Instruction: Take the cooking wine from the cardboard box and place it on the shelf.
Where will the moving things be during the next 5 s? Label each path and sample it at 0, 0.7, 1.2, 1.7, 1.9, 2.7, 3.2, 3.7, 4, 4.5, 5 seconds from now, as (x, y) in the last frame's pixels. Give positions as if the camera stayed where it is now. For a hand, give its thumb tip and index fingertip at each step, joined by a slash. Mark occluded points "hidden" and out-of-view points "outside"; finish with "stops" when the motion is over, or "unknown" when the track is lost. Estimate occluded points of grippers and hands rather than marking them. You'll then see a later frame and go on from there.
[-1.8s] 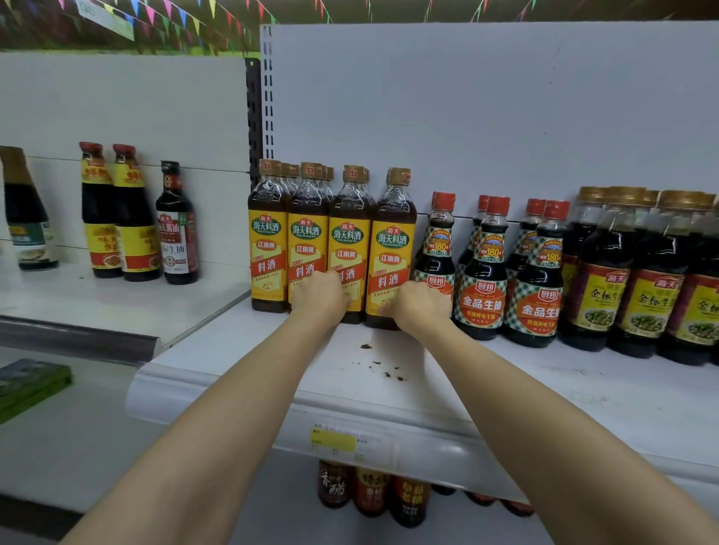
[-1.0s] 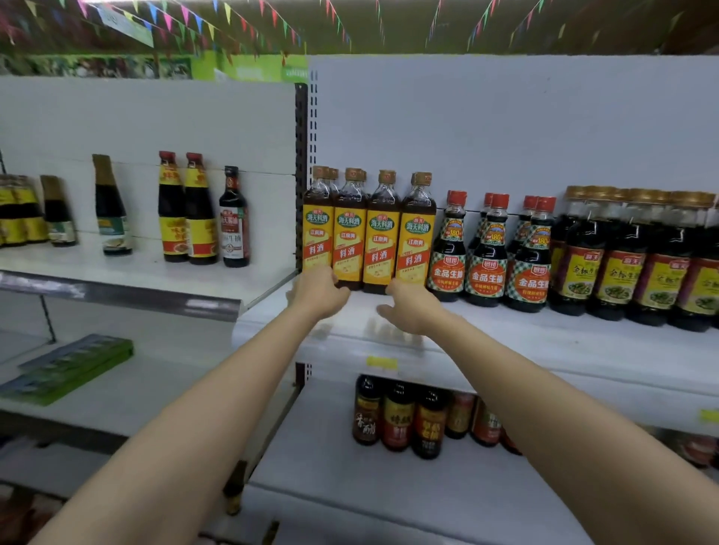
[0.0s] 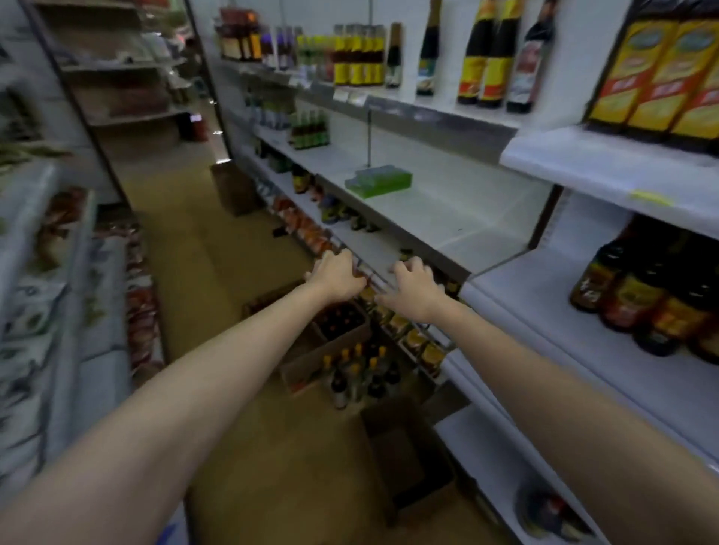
yellow-label cooking wine bottle: hidden hidden hidden (263, 317) (263, 317) (263, 317) (257, 315) (258, 314) (262, 306) (252, 255) (217, 173)
yellow-label cooking wine bottle: hidden hidden hidden (271, 307) (271, 307) (271, 307) (266, 306) (268, 307) (272, 299) (265, 246) (236, 165)
left hand: (366, 279)/(352, 272) (241, 277)/(231, 273) (245, 223)/(236, 219) (243, 225)/(237, 224) (241, 225)/(235, 225) (252, 286)/(247, 286) (259, 307)/(256, 305) (261, 302)/(259, 300) (263, 287)/(259, 287) (250, 232)/(247, 231) (219, 132)/(213, 133)
right hand: (372, 293)/(389, 269) (252, 278)/(263, 260) (251, 232)/(259, 223) (249, 222)/(256, 218) (247, 224)/(256, 221) (260, 286)/(267, 283) (264, 305)/(265, 300) (265, 303)/(267, 302) (267, 289)/(269, 288) (259, 230)/(263, 226) (234, 136)/(240, 135)

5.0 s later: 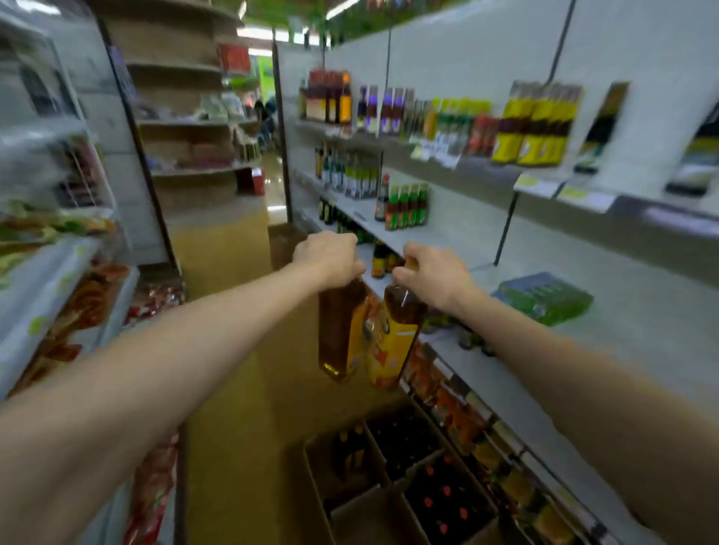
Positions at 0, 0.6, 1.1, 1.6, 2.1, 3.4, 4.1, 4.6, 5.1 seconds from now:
yellow-label cooking wine bottle: (340, 325) (647, 238) hidden hidden hidden hidden hidden hidden hidden
yellow-label cooking wine bottle: (395, 330) outside hidden hidden hidden hidden hidden hidden hidden
left hand: (361, 257)/(349, 255) outside unknown

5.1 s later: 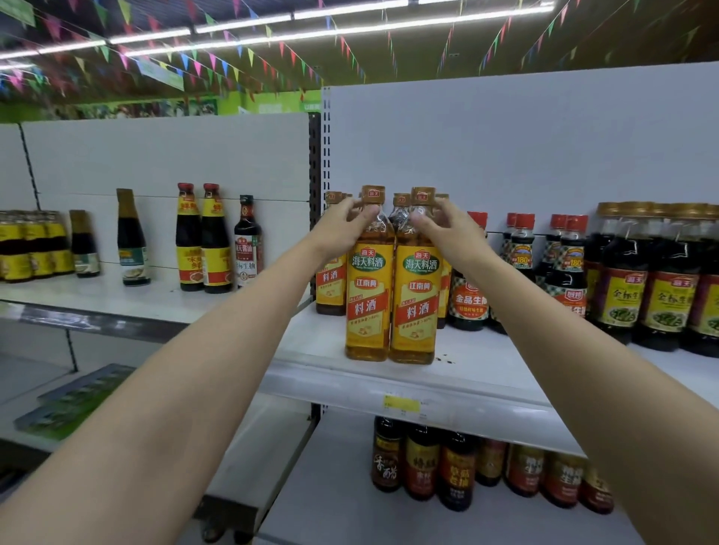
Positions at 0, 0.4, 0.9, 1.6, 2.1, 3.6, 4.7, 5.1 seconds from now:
yellow-label cooking wine bottle: (368, 282) (367, 279) (316, 274) (307, 261) (314, 257) (300, 278) hidden hidden
yellow-label cooking wine bottle: (417, 283) (417, 280) (367, 277) (355, 265) (360, 262) (339, 279) hidden hidden
left hand: (380, 208)/(369, 205) (383, 335)/(360, 297) (339, 325)/(322, 300) (330, 311)/(324, 302) (328, 308)/(323, 304) outside/(27, 541) outside outside
right hand: (407, 208)/(427, 195) (409, 349)/(431, 294) (365, 341)/(386, 301) (352, 320)/(371, 319) (358, 315)/(374, 317) outside/(118, 472) outside outside

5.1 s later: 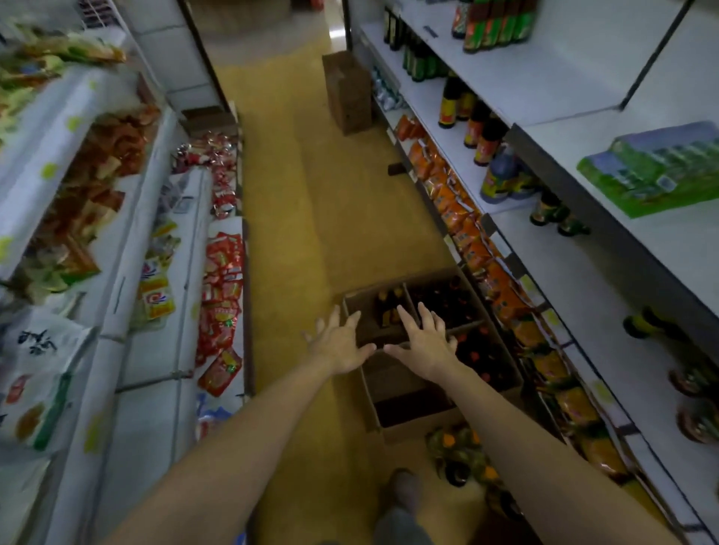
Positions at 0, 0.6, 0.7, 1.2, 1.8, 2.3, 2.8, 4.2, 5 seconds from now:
yellow-label cooking wine bottle: (383, 309) (383, 309) (383, 309) (383, 312) (378, 319) (380, 300) (368, 250) hidden hidden
yellow-label cooking wine bottle: (398, 305) (398, 305) (398, 305) (398, 305) (395, 318) (403, 303) (429, 270) hidden hidden
left hand: (377, 344)/(358, 309) (389, 305)/(383, 285) (387, 304)/(382, 286) (387, 301)/(386, 288) (381, 298)/(380, 291) (382, 272)/(377, 269) (378, 194)/(358, 189) unknown
right hand: (382, 343)/(398, 305) (397, 311)/(405, 289) (396, 312)/(403, 291) (390, 302)/(396, 285) (390, 297)/(392, 292) (398, 280)/(404, 278) (421, 215)/(438, 213) unknown

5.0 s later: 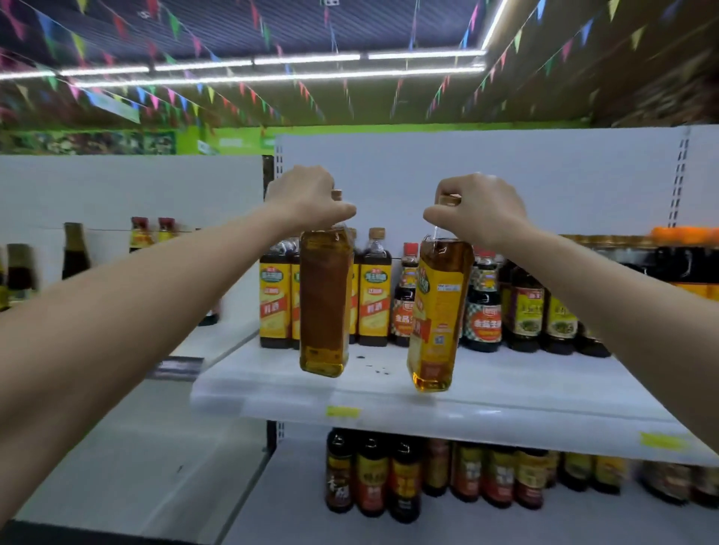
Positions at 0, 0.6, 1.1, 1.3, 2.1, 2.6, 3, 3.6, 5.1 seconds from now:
yellow-label cooking wine bottle: (326, 294) (369, 313) (368, 312) (366, 312) (354, 305) (353, 301) (356, 299) (350, 297) (344, 291)
yellow-label cooking wine bottle: (439, 306) (451, 314) (445, 312) (442, 312) (432, 307) (425, 305) (411, 302) (388, 297) (378, 292)
left hand: (344, 204)/(316, 206) (392, 232)/(371, 235) (390, 236)/(375, 239) (393, 237)/(372, 228) (385, 305)/(328, 268) (368, 355)/(339, 333) (364, 356)/(340, 328) (353, 345)/(327, 310) (341, 328)/(321, 281)
right hand: (429, 206)/(436, 212) (438, 232)/(451, 241) (431, 238)/(440, 236) (427, 241)/(443, 222) (424, 319)/(434, 279) (423, 362)/(431, 333) (409, 358)/(418, 329) (385, 346)/(402, 325) (384, 326)/(404, 284)

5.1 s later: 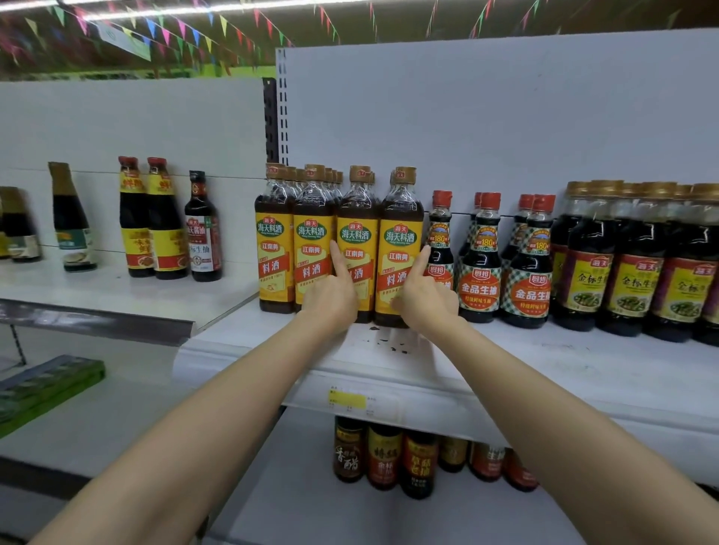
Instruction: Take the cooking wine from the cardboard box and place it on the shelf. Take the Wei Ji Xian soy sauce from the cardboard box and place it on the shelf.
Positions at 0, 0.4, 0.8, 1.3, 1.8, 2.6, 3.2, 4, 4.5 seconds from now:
left hand: (352, 293)/(329, 236) (336, 316)/(314, 280) (272, 355)/(245, 315) outside outside outside outside outside outside
right hand: (404, 293)/(432, 243) (360, 323)/(388, 261) (285, 368)/(316, 304) outside/(158, 523) outside outside outside outside outside

